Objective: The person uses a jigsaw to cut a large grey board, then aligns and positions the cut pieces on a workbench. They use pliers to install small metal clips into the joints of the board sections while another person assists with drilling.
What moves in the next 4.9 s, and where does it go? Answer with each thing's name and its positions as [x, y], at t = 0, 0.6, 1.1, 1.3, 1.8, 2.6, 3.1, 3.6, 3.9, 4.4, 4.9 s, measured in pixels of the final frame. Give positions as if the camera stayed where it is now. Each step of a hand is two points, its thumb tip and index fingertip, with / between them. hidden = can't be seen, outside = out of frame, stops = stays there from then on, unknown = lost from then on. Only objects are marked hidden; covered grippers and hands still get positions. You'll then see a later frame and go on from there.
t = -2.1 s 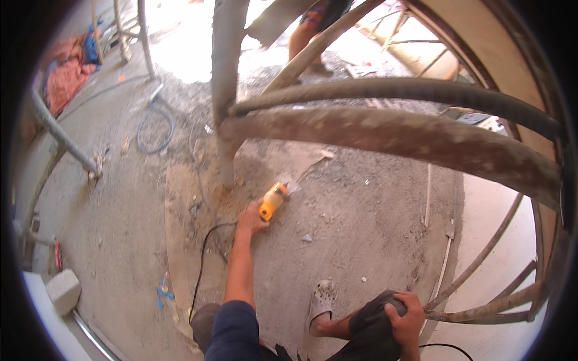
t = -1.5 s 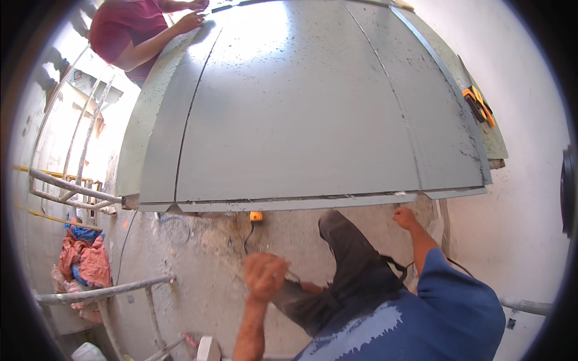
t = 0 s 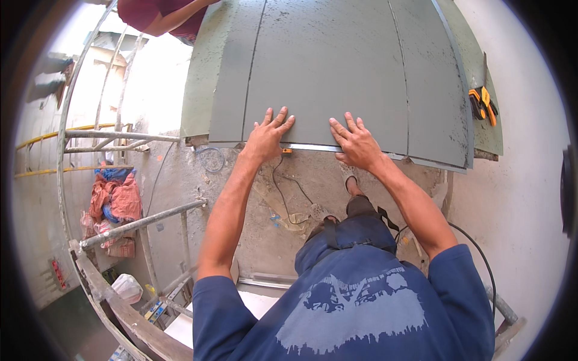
large grey grooved panel: [332, 63] [330, 64] [330, 53] [331, 48] [334, 58] [337, 52] [335, 47] [337, 52] [331, 48] [326, 46] [323, 46]
left hand: [277, 147]/[296, 118] [276, 145]/[296, 119] [278, 145]/[296, 121] [275, 146]/[293, 120] [298, 152]/[308, 137] [295, 149]/[307, 139] [293, 148]/[306, 138] [291, 148]/[305, 138] [293, 148]/[306, 135] [256, 147]/[269, 125] [261, 147]/[272, 126]
right hand: [339, 156]/[335, 130] [325, 153]/[315, 124] [330, 153]/[316, 126] [333, 154]/[315, 126] [337, 151]/[316, 129] [365, 157]/[346, 126] [385, 159]/[361, 131] [386, 158]/[362, 132] [320, 156]/[311, 121] [313, 149]/[308, 118] [312, 151]/[309, 118]

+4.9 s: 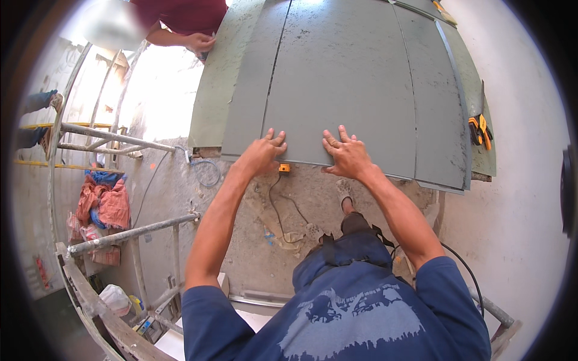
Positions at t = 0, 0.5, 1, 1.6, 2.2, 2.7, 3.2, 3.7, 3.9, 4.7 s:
large grey grooved panel: [345, 70] [343, 80] [340, 76] [343, 81] [331, 83] [332, 88] [332, 86] [321, 85] stops
left hand: [276, 166]/[288, 145] [288, 168]/[293, 148] [288, 168]/[296, 148] [301, 173]/[322, 150] [287, 192]/[306, 163] [354, 157]/[354, 136] [440, 131]/[441, 113] [427, 118]/[422, 104] [428, 126]/[422, 114] [318, 210]/[310, 208]
right hand: [327, 173]/[326, 140] [325, 175]/[326, 142] [326, 175]/[325, 142] [378, 182]/[363, 160] [371, 193]/[352, 173] [480, 132]/[483, 129] [479, 245]/[483, 243] [475, 230]/[473, 227] [488, 198]/[486, 194] [500, 187]/[499, 186]

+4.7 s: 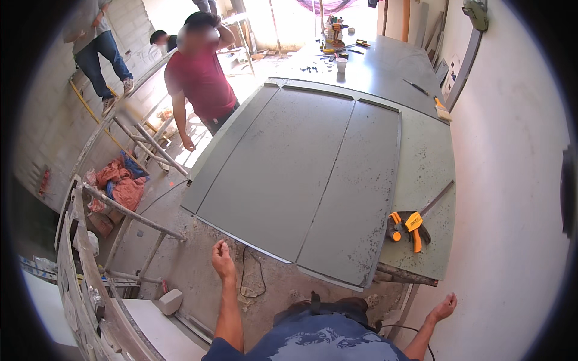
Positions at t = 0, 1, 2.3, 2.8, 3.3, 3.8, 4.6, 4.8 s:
large grey grooved panel: [294, 176] [294, 172] [301, 175] [306, 168] [312, 170] [302, 166] [305, 179] [301, 185]
left hand: [226, 243]/[225, 243] [215, 215]/[216, 217] [321, 274]/[328, 268] [365, 249]/[370, 239] [357, 254]/[364, 248] [371, 207]/[381, 191] [352, 285]/[360, 273] [345, 306]/[350, 300]
right hand: [451, 295]/[453, 294] [372, 266]/[377, 262] [383, 282]/[382, 290] [365, 260]/[368, 263] [369, 253]/[368, 263] [371, 259]/[370, 263] stops

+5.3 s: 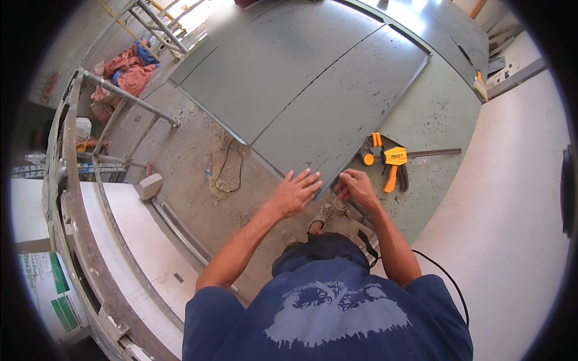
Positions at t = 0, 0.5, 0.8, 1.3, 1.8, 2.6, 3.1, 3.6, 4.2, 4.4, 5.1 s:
large grey grooved panel: [294, 81] [291, 80] [291, 84] [298, 59] [278, 71] [251, 55] [274, 47] [276, 43] [304, 48] stops
left hand: [309, 198]/[316, 185] [259, 180]/[265, 167] [283, 195]/[292, 188] [294, 215]/[310, 211] [242, 180]/[240, 182] [206, 113]/[211, 114] [205, 117]/[211, 118] [191, 136]/[193, 139] [168, 145]/[168, 150] [164, 135]/[166, 140] [159, 70]/[161, 72]
right hand: [342, 175]/[338, 181] [340, 178]/[336, 182] [340, 178]/[336, 182] [341, 179]/[337, 184] [304, 154]/[311, 156] [205, 127]/[212, 115] [181, 104]/[187, 98] [206, 122]/[212, 119] [254, 51]/[258, 53] [240, 42]/[249, 42] [198, 30]/[201, 26]

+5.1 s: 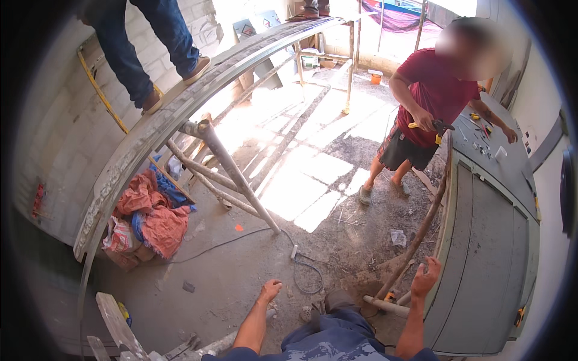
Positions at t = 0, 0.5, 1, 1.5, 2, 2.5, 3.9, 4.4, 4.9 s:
left hand: [282, 284]/[281, 282] [281, 269]/[280, 271] [324, 147]/[323, 151] [329, 113]/[328, 114] [352, 99]/[350, 103] [403, 78]/[404, 80] [446, 90]/[448, 92] stops
right hand: [423, 266]/[427, 259] [350, 182]/[352, 184] [327, 136]/[327, 138] [360, 108]/[361, 111] [394, 109]/[394, 112] [424, 97]/[424, 101] [456, 101]/[458, 106] [460, 101]/[459, 103] [466, 97]/[466, 101]

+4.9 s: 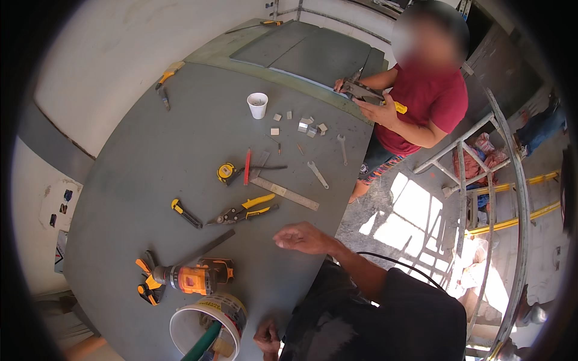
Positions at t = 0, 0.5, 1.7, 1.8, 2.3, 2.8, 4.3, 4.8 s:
yellow-handled rivet pliers: [370, 96] [358, 95] [299, 219] [294, 225] [310, 252] [311, 241] [314, 198] [340, 188]
small metal rivet: hidden hidden hidden hidden hidden hidden [283, 206] [328, 166]
left hand: [272, 324]/[272, 322] [314, 213]/[313, 210] [230, 197]/[238, 192] [229, 212]/[232, 209] [270, 286]/[259, 269] [277, 287]/[271, 277] [266, 215]/[269, 207] [317, 170]/[315, 168]
right hand: [282, 243]/[279, 238] [368, 95]/[353, 80] [370, 184]/[342, 247] [371, 196]/[339, 250] [368, 239]/[339, 274] [346, 249]/[332, 261] [364, 200]/[330, 211] [390, 185]/[355, 200]

